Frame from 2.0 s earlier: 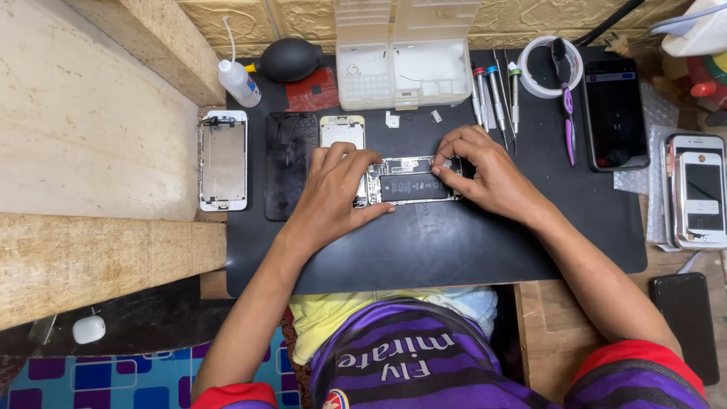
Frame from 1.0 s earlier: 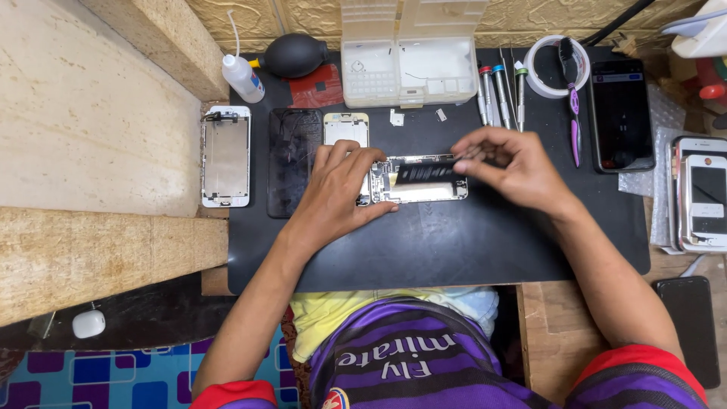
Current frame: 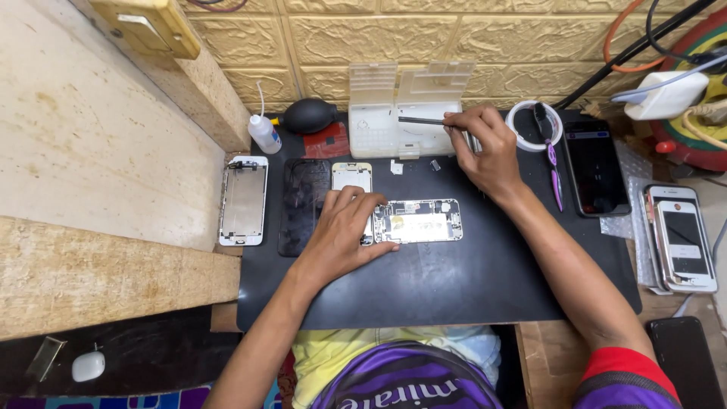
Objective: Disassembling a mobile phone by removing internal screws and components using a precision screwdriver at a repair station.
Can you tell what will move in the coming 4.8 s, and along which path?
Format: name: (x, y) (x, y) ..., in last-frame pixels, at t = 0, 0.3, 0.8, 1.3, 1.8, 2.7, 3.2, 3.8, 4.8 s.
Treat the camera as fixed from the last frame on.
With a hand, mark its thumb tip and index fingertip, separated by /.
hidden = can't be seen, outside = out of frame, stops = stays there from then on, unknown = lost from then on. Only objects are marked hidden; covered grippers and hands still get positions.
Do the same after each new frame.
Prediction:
opened phone body with exposed circuitry: (417, 222) (420, 221) (419, 221) (418, 221) (423, 224) (426, 226) (426, 225) (424, 226) (432, 225)
left hand: (395, 248)/(387, 203) (395, 249)/(389, 203) (394, 249)/(387, 205) (392, 247)/(385, 205) (396, 250)/(389, 211) (393, 253)/(389, 212) (399, 254)/(388, 212) (395, 256)/(384, 212) (390, 257)/(389, 218)
right hand: (452, 124)/(445, 122) (444, 128)/(437, 123) (445, 139)/(434, 138) (446, 246)/(446, 199) (451, 244)/(455, 202) (480, 185)/(486, 172) (496, 171)/(502, 162) (456, 246)/(459, 192) (461, 241)/(459, 200)

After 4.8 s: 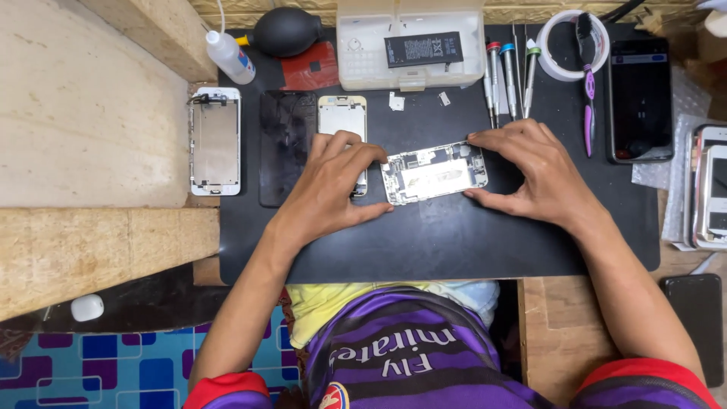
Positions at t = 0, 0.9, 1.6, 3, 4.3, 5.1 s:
left hand: (385, 209)/(384, 164) (403, 220)/(397, 202) stops
right hand: (468, 191)/(470, 142) (459, 167)/(457, 138) (409, 209)/(411, 203) (407, 208)/(414, 208) (416, 212)/(421, 205) (412, 211)/(414, 206)

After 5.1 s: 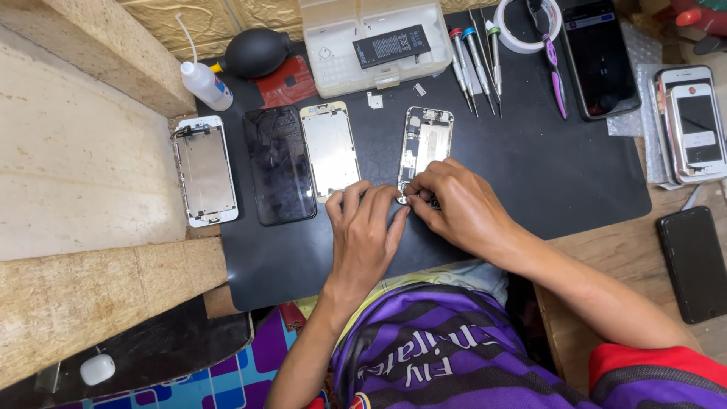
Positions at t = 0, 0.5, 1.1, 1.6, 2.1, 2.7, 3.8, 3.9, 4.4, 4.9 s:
left hand: (405, 209)/(400, 194) (405, 209)/(401, 196) (407, 209)/(403, 197) (406, 210)/(402, 199) (409, 211)/(403, 198) (448, 212)/(413, 173) (437, 212)/(403, 175) (436, 213)/(403, 177) (432, 212)/(401, 177) (438, 213)/(401, 177)
right hand: (414, 201)/(415, 197) (411, 199)/(416, 199) (413, 198)/(416, 200) (415, 196)/(417, 199) (419, 193)/(416, 180) (466, 149)/(447, 99) (474, 150)/(474, 102) (472, 151)/(476, 101) (470, 150)/(471, 102) (483, 169)/(491, 163)

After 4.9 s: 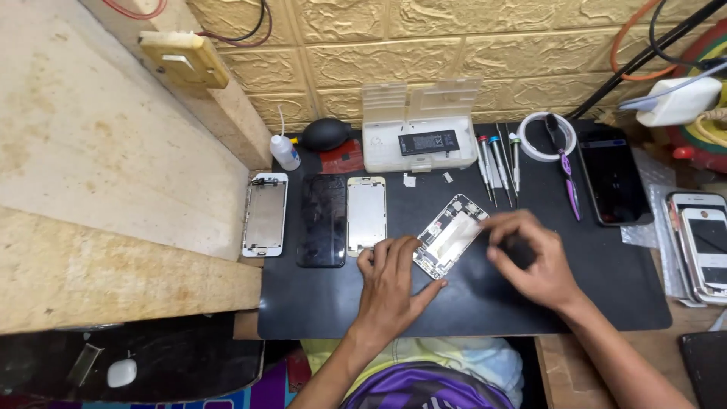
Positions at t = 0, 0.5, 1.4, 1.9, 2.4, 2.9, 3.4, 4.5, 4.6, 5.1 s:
left hand: (447, 281)/(419, 244) (442, 277)/(423, 247) (433, 282)/(416, 246) (436, 278)/(415, 246) (433, 281)/(416, 247) (434, 279)/(415, 246) (434, 280)/(415, 247) (433, 280)/(415, 246) (435, 280)/(415, 246) (425, 276)/(416, 240)
right hand: (489, 248)/(496, 245) (474, 258)/(472, 189) (419, 254)/(420, 249) (417, 248)/(419, 248) (419, 252)/(423, 251) (419, 251)/(425, 252) (422, 250)/(425, 252) (424, 259)/(421, 244) (445, 244)/(446, 223) (471, 254)/(466, 201)

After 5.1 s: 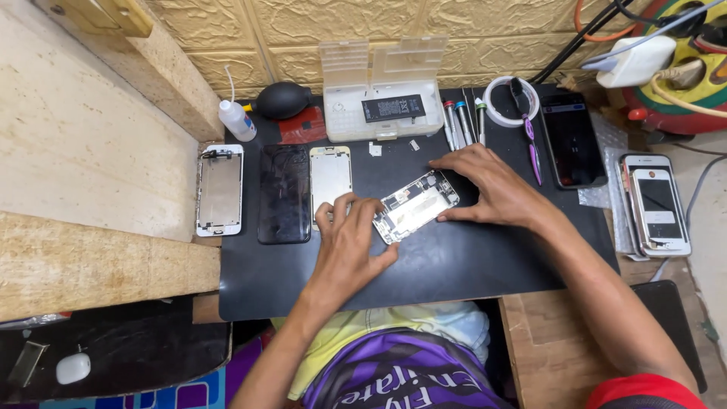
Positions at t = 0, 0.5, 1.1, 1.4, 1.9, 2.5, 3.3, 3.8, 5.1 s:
left hand: (393, 246)/(383, 209) (380, 250)/(378, 205) (373, 245)/(374, 200) (389, 244)/(381, 189) (397, 253)/(382, 211) (389, 241)/(373, 210) (387, 242)/(371, 210) (388, 242)/(372, 210) (387, 242)/(374, 205)
right hand: (439, 222)/(433, 168) (451, 220)/(454, 174) (441, 237)/(444, 193) (489, 142)/(490, 133) (388, 103)/(385, 101) (342, 105)/(340, 106) (348, 103)/(343, 99) (349, 91)/(348, 89) (352, 106)/(352, 98)

